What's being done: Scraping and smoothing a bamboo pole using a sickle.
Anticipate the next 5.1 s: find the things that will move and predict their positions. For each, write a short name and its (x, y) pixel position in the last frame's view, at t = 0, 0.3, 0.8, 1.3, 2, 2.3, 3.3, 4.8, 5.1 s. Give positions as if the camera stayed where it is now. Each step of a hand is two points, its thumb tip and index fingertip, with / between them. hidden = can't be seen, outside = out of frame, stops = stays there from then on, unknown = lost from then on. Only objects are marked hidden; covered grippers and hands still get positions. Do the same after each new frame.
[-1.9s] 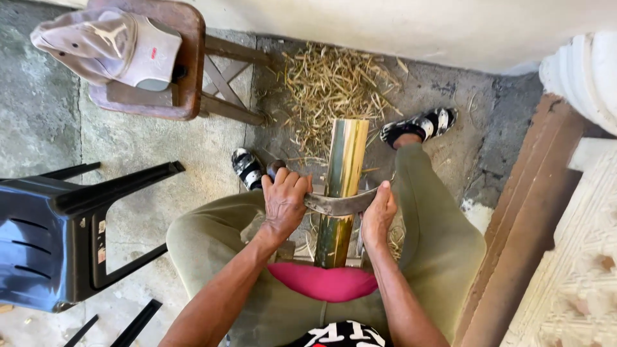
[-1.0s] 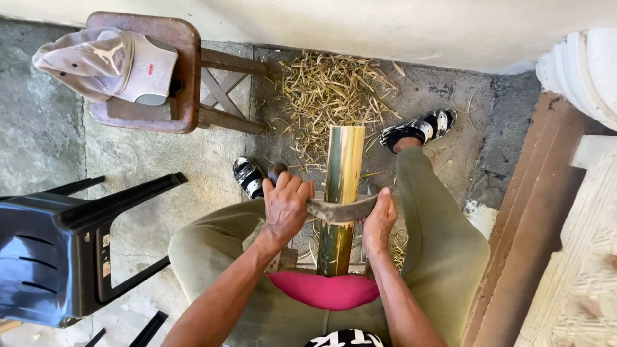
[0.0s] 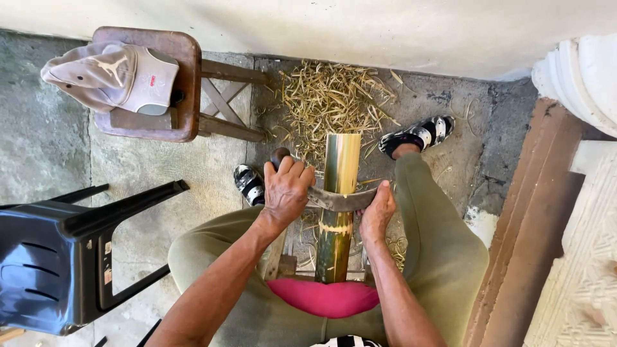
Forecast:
curved sickle with wooden handle: (331, 200) (331, 160) (329, 186) (330, 185) (326, 137) (324, 215) (325, 211) (329, 212) (328, 184)
left hand: (310, 174)/(308, 174) (311, 137)/(308, 143) (307, 162)/(301, 173) (310, 168)/(304, 175) (304, 120)/(303, 127) (303, 193)/(299, 203) (303, 191)/(300, 201) (303, 191)/(300, 195) (301, 165)/(299, 167)
right hand: (386, 181)/(374, 193) (391, 138)/(377, 148) (387, 162)/(375, 174) (388, 154)/(377, 162) (382, 99)/(372, 113) (378, 180)/(369, 196) (370, 176)/(367, 192) (382, 179)/(370, 192) (388, 164)/(375, 177)

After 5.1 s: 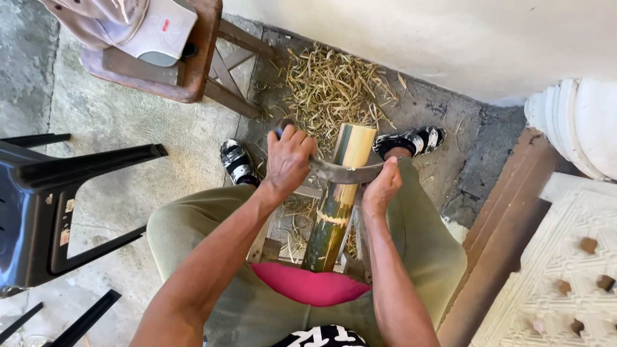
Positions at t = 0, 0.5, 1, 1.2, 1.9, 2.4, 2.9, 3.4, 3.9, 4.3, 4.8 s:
curved sickle with wooden handle: (333, 173) (348, 88) (314, 163) (329, 139) (326, 182) (325, 183) (333, 139) (323, 194) (333, 160) (336, 120) (324, 180)
left hand: (311, 149)/(309, 150) (319, 98)/(318, 107) (319, 164)/(321, 174) (308, 156)/(306, 161) (309, 151)/(300, 159) (309, 154)/(303, 161) (324, 113)/(312, 119) (311, 164)/(305, 168) (320, 133)/(316, 137) (322, 98)/(314, 108) (306, 148)/(298, 160)
right hand: (393, 163)/(377, 174) (407, 104)/(395, 115) (323, 187)/(336, 174) (335, 187)/(331, 178) (385, 169)/(365, 180) (384, 168)/(367, 179) (397, 127)/(379, 134) (378, 184)/(362, 193) (389, 157)/(373, 169) (398, 108)/(382, 124) (384, 162)/(367, 174)

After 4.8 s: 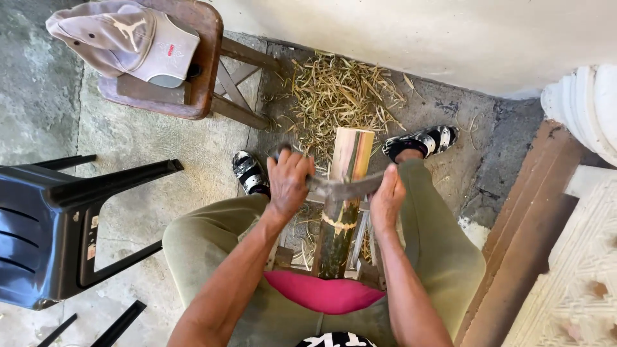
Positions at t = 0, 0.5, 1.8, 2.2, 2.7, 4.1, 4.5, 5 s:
curved sickle with wooden handle: (333, 188) (332, 202) (331, 174) (331, 172) (337, 122) (333, 175) (340, 119) (263, 178)
left hand: (313, 157)/(306, 170) (313, 176)/(305, 187) (310, 148)/(304, 160) (312, 150)/(307, 160) (315, 115)/(313, 118) (311, 150)/(308, 156) (320, 106)/(319, 110) (281, 204)/(275, 207)
right hand: (393, 167)/(376, 180) (390, 175)/(376, 186) (390, 143)/(379, 159) (392, 138)/(378, 155) (403, 107)/(388, 124) (395, 152)/(380, 168) (408, 109)/(393, 125) (325, 193)/(356, 184)

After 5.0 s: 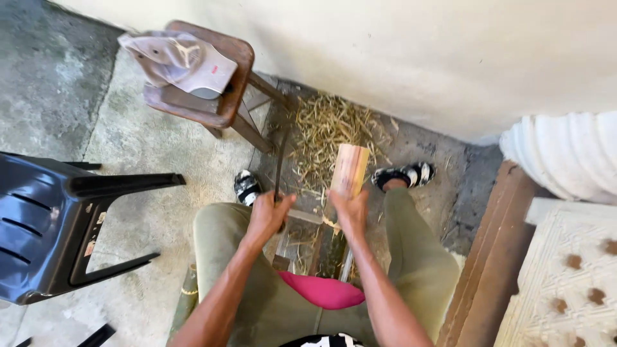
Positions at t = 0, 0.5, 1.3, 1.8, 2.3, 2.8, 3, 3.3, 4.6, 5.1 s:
curved sickle with wooden handle: (279, 173) (257, 231) (199, 218) (152, 273) outside outside outside outside outside outside
partly scraped thick bamboo pole: (342, 214) (342, 214) (347, 210) (350, 212) outside outside outside outside outside outside
pink cushion: (323, 291) (323, 291) (323, 291) (323, 291) (300, 318) outside outside outside outside outside
left hand: (293, 196)/(285, 201) (253, 277)/(237, 279) (213, 256)/(201, 262) (174, 308)/(162, 319) outside outside outside outside outside outside
right hand: (329, 192)/(354, 190) (312, 242)/(347, 231) (312, 239)/(347, 230) (311, 238)/(345, 228) (320, 328)/(338, 283) outside outside outside outside outside

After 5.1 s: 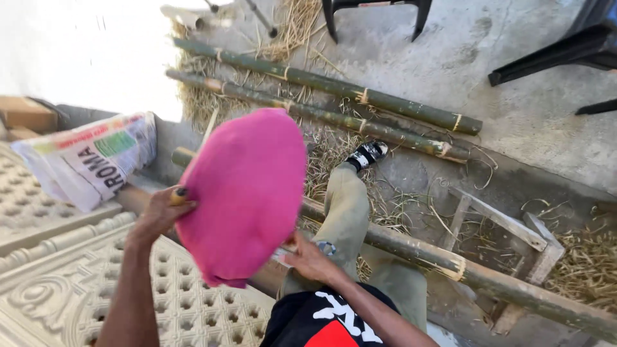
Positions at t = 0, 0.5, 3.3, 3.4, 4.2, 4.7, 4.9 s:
curved sickle with wooden handle: (204, 140) (236, 163) hidden hidden hidden (352, 124) (386, 156)
partly scraped thick bamboo pole: (415, 251) (391, 256) (386, 239) (386, 232) (412, 232) (403, 237) (403, 237)
pink cushion: (243, 193) (232, 166) hidden hidden hidden hidden hidden
left hand: (202, 204)/(199, 201) (245, 189)/(236, 193) unknown
right hand: (283, 258)/(288, 239) (429, 243)/(432, 244) (360, 221)/(362, 236) (358, 222)/(361, 236) (349, 227)/(349, 241) (349, 223)/(350, 239) (348, 221)/(349, 235)

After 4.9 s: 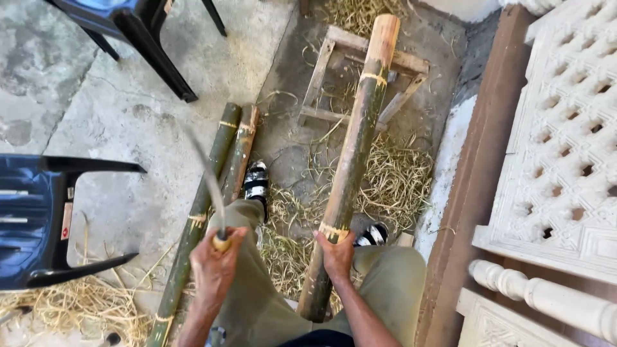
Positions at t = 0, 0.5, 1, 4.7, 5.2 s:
curved sickle with wooden handle: (213, 190) (318, 173) (323, 169) hidden hidden
partly scraped thick bamboo pole: (352, 164) (357, 153) (366, 136) (353, 197) (359, 207)
pale wooden frame stand: (362, 79) (362, 79) (356, 80) (357, 142) (357, 142)
left hand: (242, 233)/(235, 234) (344, 205)/(328, 202) (348, 200)/(334, 202) unknown
right hand: (317, 231)/(339, 228) (390, 125)/(414, 109) (410, 62)/(404, 47) (322, 239)/(356, 233) (330, 244)/(361, 238)

